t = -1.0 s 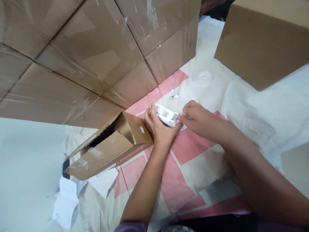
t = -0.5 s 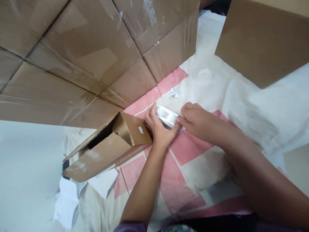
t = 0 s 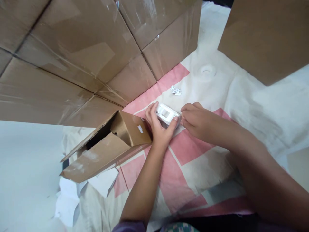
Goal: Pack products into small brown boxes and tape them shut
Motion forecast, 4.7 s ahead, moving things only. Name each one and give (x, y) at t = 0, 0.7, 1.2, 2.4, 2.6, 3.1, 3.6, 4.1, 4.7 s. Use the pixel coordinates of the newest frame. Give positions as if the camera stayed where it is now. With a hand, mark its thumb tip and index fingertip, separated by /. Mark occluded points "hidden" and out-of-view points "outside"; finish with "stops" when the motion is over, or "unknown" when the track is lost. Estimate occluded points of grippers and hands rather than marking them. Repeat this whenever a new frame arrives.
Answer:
white tape dispenser: (168, 115) (168, 114) (167, 114) (168, 114) (168, 114) (167, 115) (168, 121) (163, 120) (157, 118)
strip of clear tape: hidden hidden hidden hidden hidden (182, 121) (174, 121) (67, 150) (71, 153)
left hand: (177, 117)/(159, 102) (177, 118)/(160, 103) (179, 116)/(157, 101) (182, 117)/(156, 100) (182, 118)/(155, 100) (171, 117)/(156, 103) (178, 122)/(172, 116) unknown
right hand: (183, 120)/(185, 128) (185, 121)/(187, 129) (184, 120)/(187, 128) (188, 120)/(186, 126) (188, 121)/(186, 127) (187, 123)/(192, 128) (174, 120)/(181, 126) (116, 143)/(109, 120) (111, 140)/(104, 139)

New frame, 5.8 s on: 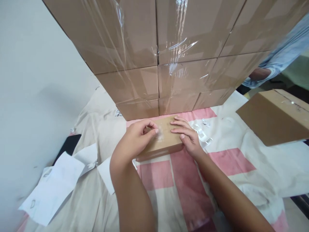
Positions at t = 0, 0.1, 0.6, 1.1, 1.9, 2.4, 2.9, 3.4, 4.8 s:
small brown cardboard box with tape patches: (159, 138) (160, 139) (160, 139) (162, 139) (160, 138) (161, 138) (161, 142) (162, 139) (168, 137)
strip of clear tape: (160, 133) (162, 135) (172, 136) (177, 133) (168, 132) (167, 131) (172, 128) (175, 130) (175, 130)
crumpled scrap of tape: (206, 124) (206, 124) (206, 124) (206, 124) (206, 124) (206, 124) (206, 124) hidden (200, 127)
left hand: (157, 130)/(158, 133) (158, 130)/(159, 134) (160, 131)/(161, 136) (161, 134)/(162, 140) (159, 131)/(159, 132) (161, 129)/(157, 121) (159, 126)/(156, 122) (159, 120)/(157, 122) (225, 133)/(212, 124)
right hand: (180, 135)/(170, 133) (180, 135)/(170, 133) (180, 135)/(171, 133) (180, 135)/(172, 133) (180, 135)/(172, 133) (180, 135)/(171, 134) (180, 137)/(172, 134) (207, 126)/(204, 122) (231, 129)/(223, 128)

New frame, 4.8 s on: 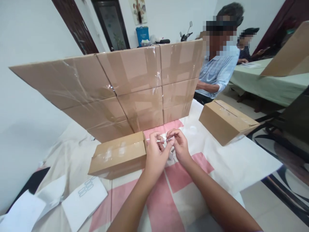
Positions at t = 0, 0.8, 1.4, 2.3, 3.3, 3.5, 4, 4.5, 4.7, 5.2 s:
crumpled scrap of tape: (164, 138) (183, 130) (168, 137) (173, 137) (171, 140) (169, 143) (168, 145) (168, 147) stops
left hand: (171, 141)/(163, 135) (172, 142)/(168, 132) (170, 139)/(171, 142) (161, 137)/(162, 141) (167, 144)/(165, 140) (168, 146)/(169, 143) (167, 147)/(167, 148) (167, 148)/(168, 151) (167, 147)/(167, 153) (166, 146)/(165, 152)
right hand: (172, 137)/(171, 137) (185, 126)/(186, 129) (171, 140)/(172, 141) (174, 137)/(175, 136) (173, 136)/(176, 142) (169, 139)/(174, 145) (167, 141)/(172, 146) (167, 143)/(171, 147) stops

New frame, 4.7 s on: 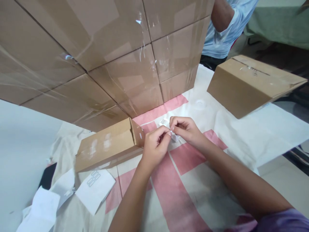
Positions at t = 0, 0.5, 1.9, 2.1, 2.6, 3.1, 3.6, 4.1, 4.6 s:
crumpled scrap of tape: (170, 130) (170, 130) (177, 119) (178, 118) (180, 115) (191, 103) (192, 102) (199, 101) (194, 104)
left hand: (170, 132)/(170, 139) (168, 131)/(167, 138) (171, 129)/(169, 138) (170, 129)/(168, 138) (171, 129)/(169, 138) (172, 130)/(169, 139) (174, 117)/(173, 123) (184, 109)/(181, 107) (176, 104)/(180, 100)
right hand: (169, 128)/(175, 133) (170, 128)/(175, 134) (176, 111)/(175, 119) (177, 109)/(174, 119) (179, 107)/(177, 121) (193, 99)/(186, 107) (195, 100)/(191, 106) (202, 101)/(196, 104) (196, 103)/(193, 107)

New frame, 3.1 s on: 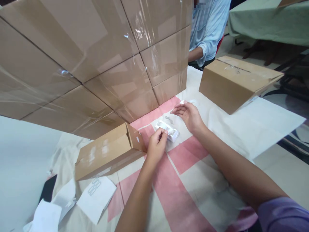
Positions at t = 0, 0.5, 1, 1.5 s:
crumpled scrap of tape: (182, 104) (183, 103) (189, 101) (185, 104)
left hand: (167, 131)/(165, 139) (168, 118)/(167, 124) (177, 110)/(175, 108) (168, 105)/(172, 102)
right hand: (183, 99)/(178, 108) (185, 101)/(183, 106) (192, 101)/(187, 104) (187, 103)/(184, 107)

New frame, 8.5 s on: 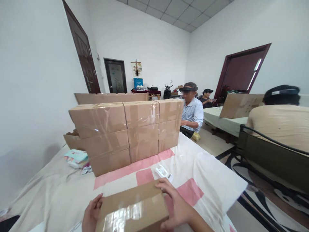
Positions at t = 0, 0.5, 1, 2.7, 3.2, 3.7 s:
small brown cardboard box with tape patches: (133, 210) (210, 159) (190, 142) stops
small brown cardboard box: hidden hidden hidden hidden (108, 201) outside
right hand: outside/(156, 187) (222, 167)/(231, 159) (191, 145)/(199, 140) unknown

